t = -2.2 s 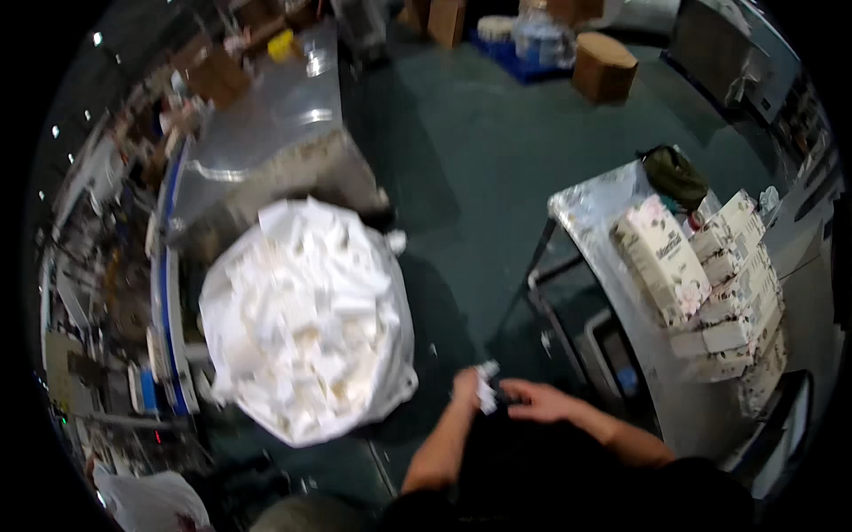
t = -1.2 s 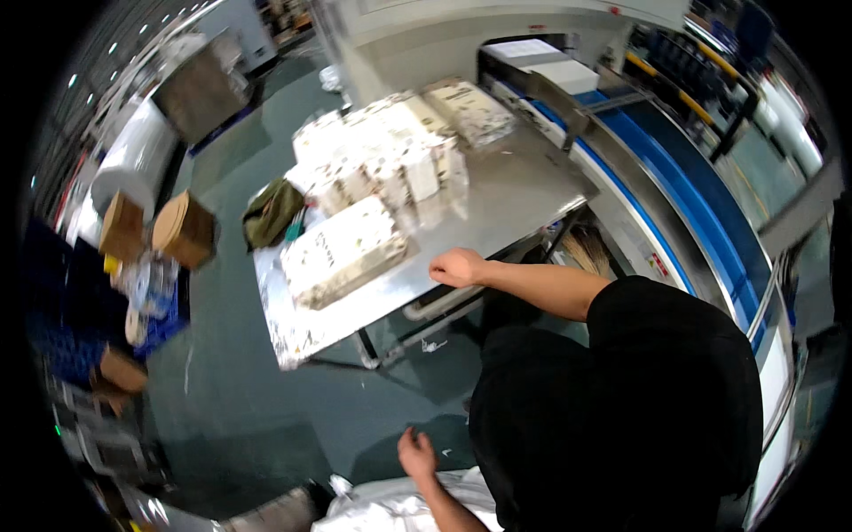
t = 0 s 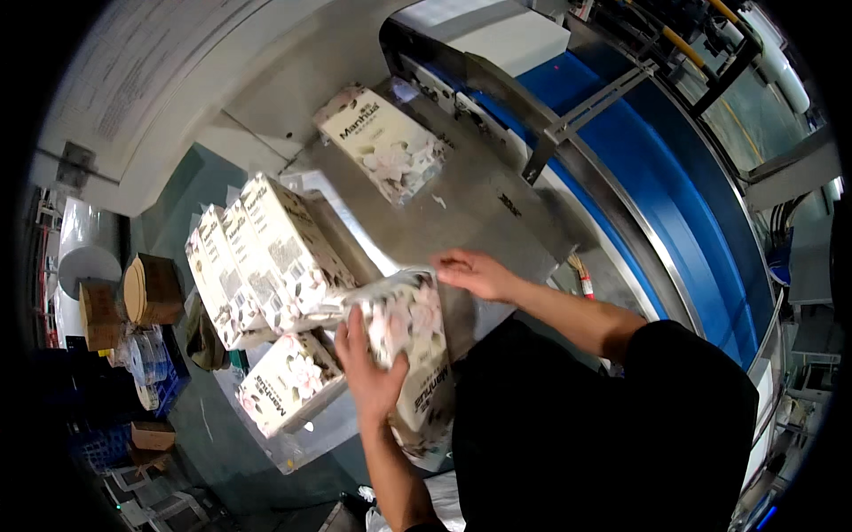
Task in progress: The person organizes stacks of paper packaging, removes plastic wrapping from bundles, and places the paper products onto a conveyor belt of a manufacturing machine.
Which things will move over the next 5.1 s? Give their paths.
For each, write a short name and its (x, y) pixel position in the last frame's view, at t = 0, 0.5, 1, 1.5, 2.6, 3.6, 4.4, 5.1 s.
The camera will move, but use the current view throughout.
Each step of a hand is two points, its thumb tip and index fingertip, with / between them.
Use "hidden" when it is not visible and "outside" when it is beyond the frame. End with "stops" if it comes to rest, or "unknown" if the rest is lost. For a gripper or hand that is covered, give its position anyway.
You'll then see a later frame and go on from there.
floral plastic tissue wrapper: (406, 352) (406, 479) (431, 499) (411, 478) (435, 300) (438, 294) (470, 300) (486, 307)
white tissue stack: (406, 352) (406, 480) (430, 500) (417, 470) (435, 300) (427, 294) (409, 295) (404, 291)
left hand: (400, 355)/(354, 312) (396, 494)/(365, 436) (413, 499)/(403, 444) (393, 490)/(368, 446) (427, 337)/(390, 349) (500, 325)/(479, 333) (478, 340)/(467, 333) (474, 337)/(466, 334)
right hand: (441, 281)/(431, 265) (431, 462)/(376, 425) (424, 478)/(431, 451) (561, 419)/(576, 408) (519, 296)/(463, 270) (500, 268)/(496, 250) (479, 278)/(473, 264) (475, 279)/(474, 269)

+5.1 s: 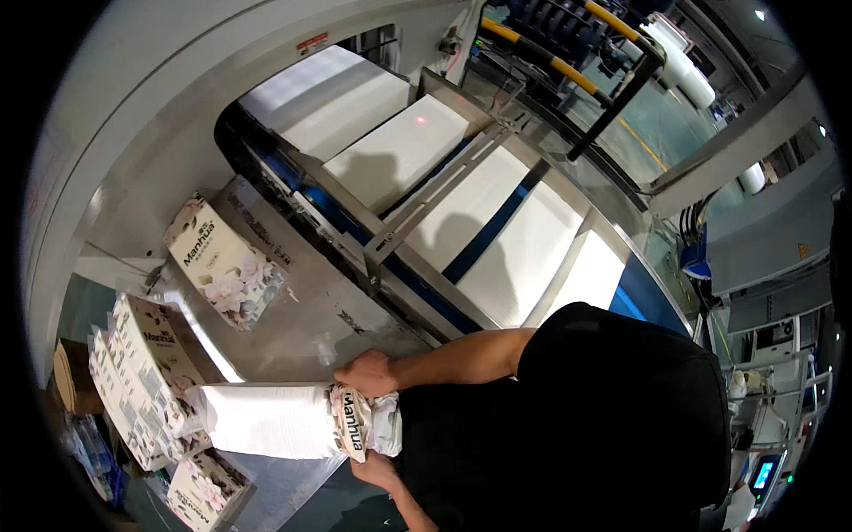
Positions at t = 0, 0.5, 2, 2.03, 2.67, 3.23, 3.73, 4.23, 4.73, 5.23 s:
floral plastic tissue wrapper: (365, 423) (376, 405) (185, 326) stops
white tissue stack: (277, 420) (281, 418) (294, 415) (296, 414) (319, 431) (326, 419) (321, 411) (322, 417) (319, 422) (315, 428)
loose white tissue sheet: hidden hidden (204, 400) (205, 398) (233, 420) (241, 418) (228, 355) (237, 356) stops
left hand: (363, 446)/(355, 443) (411, 424)/(393, 429) (221, 433)/(207, 431) (217, 427)/(204, 425) (243, 434)/(242, 429) (258, 432)/(247, 430) (259, 433)/(236, 437) (223, 432)/(244, 436) (266, 436)/(256, 423) (272, 484)/(228, 467)
right hand: (350, 391)/(349, 379) (356, 393)/(359, 387) (373, 412)/(389, 397) (374, 412)/(391, 397) (395, 442)/(400, 420) (253, 419)/(235, 417) (223, 328)/(209, 306) (422, 395)/(431, 379) (370, 411)/(380, 373) (392, 431)/(396, 364)

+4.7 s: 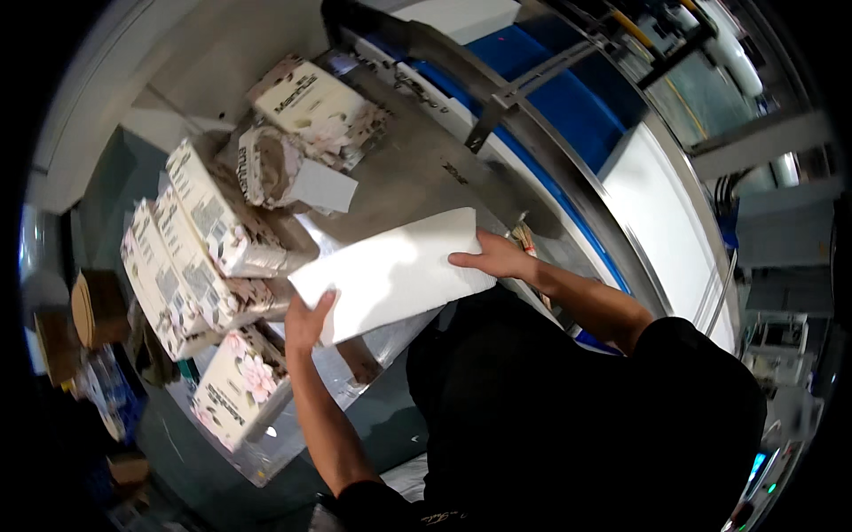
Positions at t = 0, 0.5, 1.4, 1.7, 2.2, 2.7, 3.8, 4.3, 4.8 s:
white tissue stack: (393, 275) (387, 284) (375, 284) (374, 268) (505, 192) (618, 148) (642, 239) hidden hidden
floral plastic tissue wrapper: (224, 213) (224, 213) (224, 213) (224, 213) (224, 213) (224, 213) (224, 213) (224, 213) (223, 194)
white tissue stack: (224, 213) (224, 213) (224, 213) (224, 213) (224, 213) (224, 213) (224, 213) (224, 213) (223, 194)
left hand: (331, 293)/(317, 286) (324, 356)/(275, 341) (329, 348)/(312, 336) (324, 334)/(305, 323) (361, 226)/(347, 215) (597, 105)/(560, 93) (623, 241)/(619, 223) (474, 316)/(465, 298) (410, 367)/(398, 353)
right hand: (452, 258)/(458, 230) (467, 286)/(476, 220) (447, 285)/(438, 242) (443, 270)/(438, 222) (595, 182)/(575, 137) (659, 155)/(642, 154) (642, 203)/(660, 195) (593, 172)/(596, 154) (254, 256)/(255, 239)

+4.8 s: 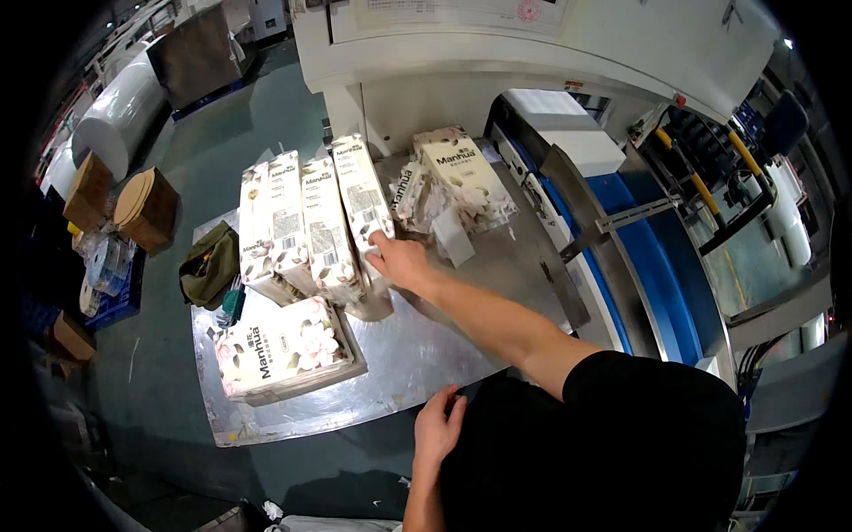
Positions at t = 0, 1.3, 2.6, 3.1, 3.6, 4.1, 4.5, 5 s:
floral plastic tissue wrapper: (363, 197) (533, 375) (431, 341) (439, 335) (460, 336) (491, 329) (504, 319) (510, 310)
white tissue stack: (363, 197) (553, 366) (435, 338) (430, 330) (424, 327) (428, 332) (446, 334) (440, 329)
left hand: (462, 400)/(454, 387) (527, 395)/(534, 347) (448, 394)/(403, 389) (491, 382)/(486, 384) (498, 375)/(481, 373) (553, 355)/(546, 355) (558, 352)/(553, 337) (545, 365)/(535, 342)
right hand: (370, 256)/(377, 244) (574, 369)/(578, 360) (523, 363)/(494, 322) (506, 327)/(505, 316) (508, 326)/(505, 312) (502, 322)/(503, 315) (505, 316)/(506, 314) (533, 298)/(522, 293)

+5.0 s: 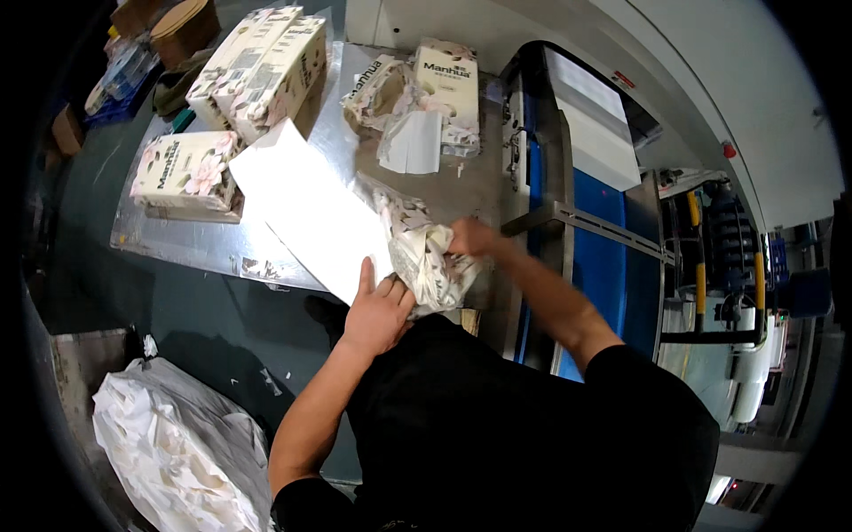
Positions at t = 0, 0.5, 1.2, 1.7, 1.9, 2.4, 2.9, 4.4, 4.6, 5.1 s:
floral plastic tissue wrapper: (429, 255) (404, 49) (366, 28) stops
white tissue stack: (317, 213) (321, 215) (332, 226) (342, 233) (349, 231) (345, 235) (344, 253) (344, 264) (338, 260) (587, 385)
left hand: (411, 323)/(411, 291) (399, 324)/(396, 313) (282, 165)/(262, 163) (276, 208)/(275, 193) (261, 240)/(257, 209) (261, 214)/(260, 217) (257, 290)/(250, 228) (268, 231)/(274, 230) (271, 252)/(275, 223) (580, 368)/(589, 305)
right hand: (451, 253)/(446, 243) (471, 168)/(463, 178) (389, 270)/(399, 273) (396, 265)/(420, 253) (409, 282)/(441, 258) (418, 269)/(444, 245) (407, 320)/(450, 266) (422, 279)/(458, 272) (388, 274)/(419, 253) (619, 433)/(619, 416)

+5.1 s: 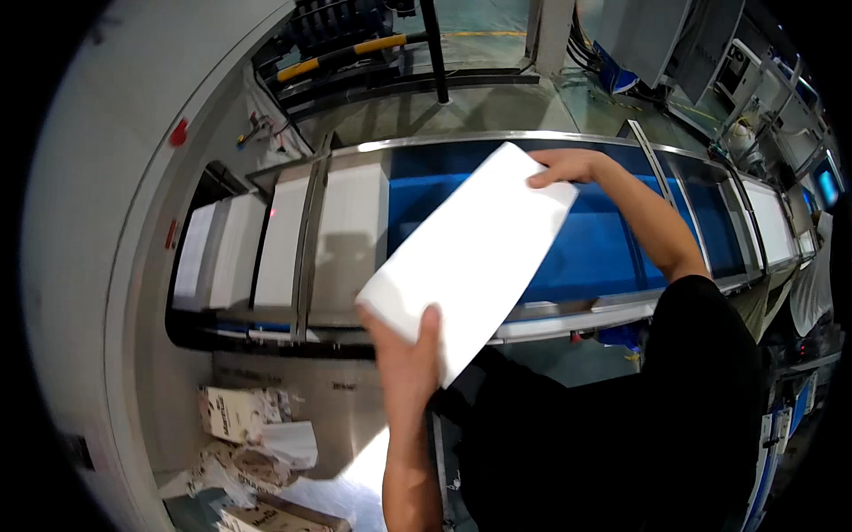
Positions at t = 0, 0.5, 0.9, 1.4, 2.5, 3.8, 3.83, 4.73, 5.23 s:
white tissue stack: (466, 259) (492, 234) (533, 223) (580, 222) hidden hidden hidden hidden hidden
floral wrapped tissue pack: (286, 516) (286, 516) (286, 516) (286, 516) (286, 516) (350, 507) (350, 507) (354, 450) (382, 497)
left hand: (431, 312)/(365, 299) (484, 298)/(436, 291) (481, 323)/(463, 304) (493, 356)/(483, 342) outside/(415, 527) (365, 516)/(377, 516) (366, 518)/(380, 517) outside (320, 516)/(310, 521)
right hand: (529, 188)/(513, 173) (497, 184)/(480, 167) (538, 247)/(522, 208) (599, 300)/(574, 280) (408, 516)/(404, 511) (361, 518)/(362, 498) (362, 513)/(365, 495) (286, 451)/(289, 442) (319, 506)/(326, 490)

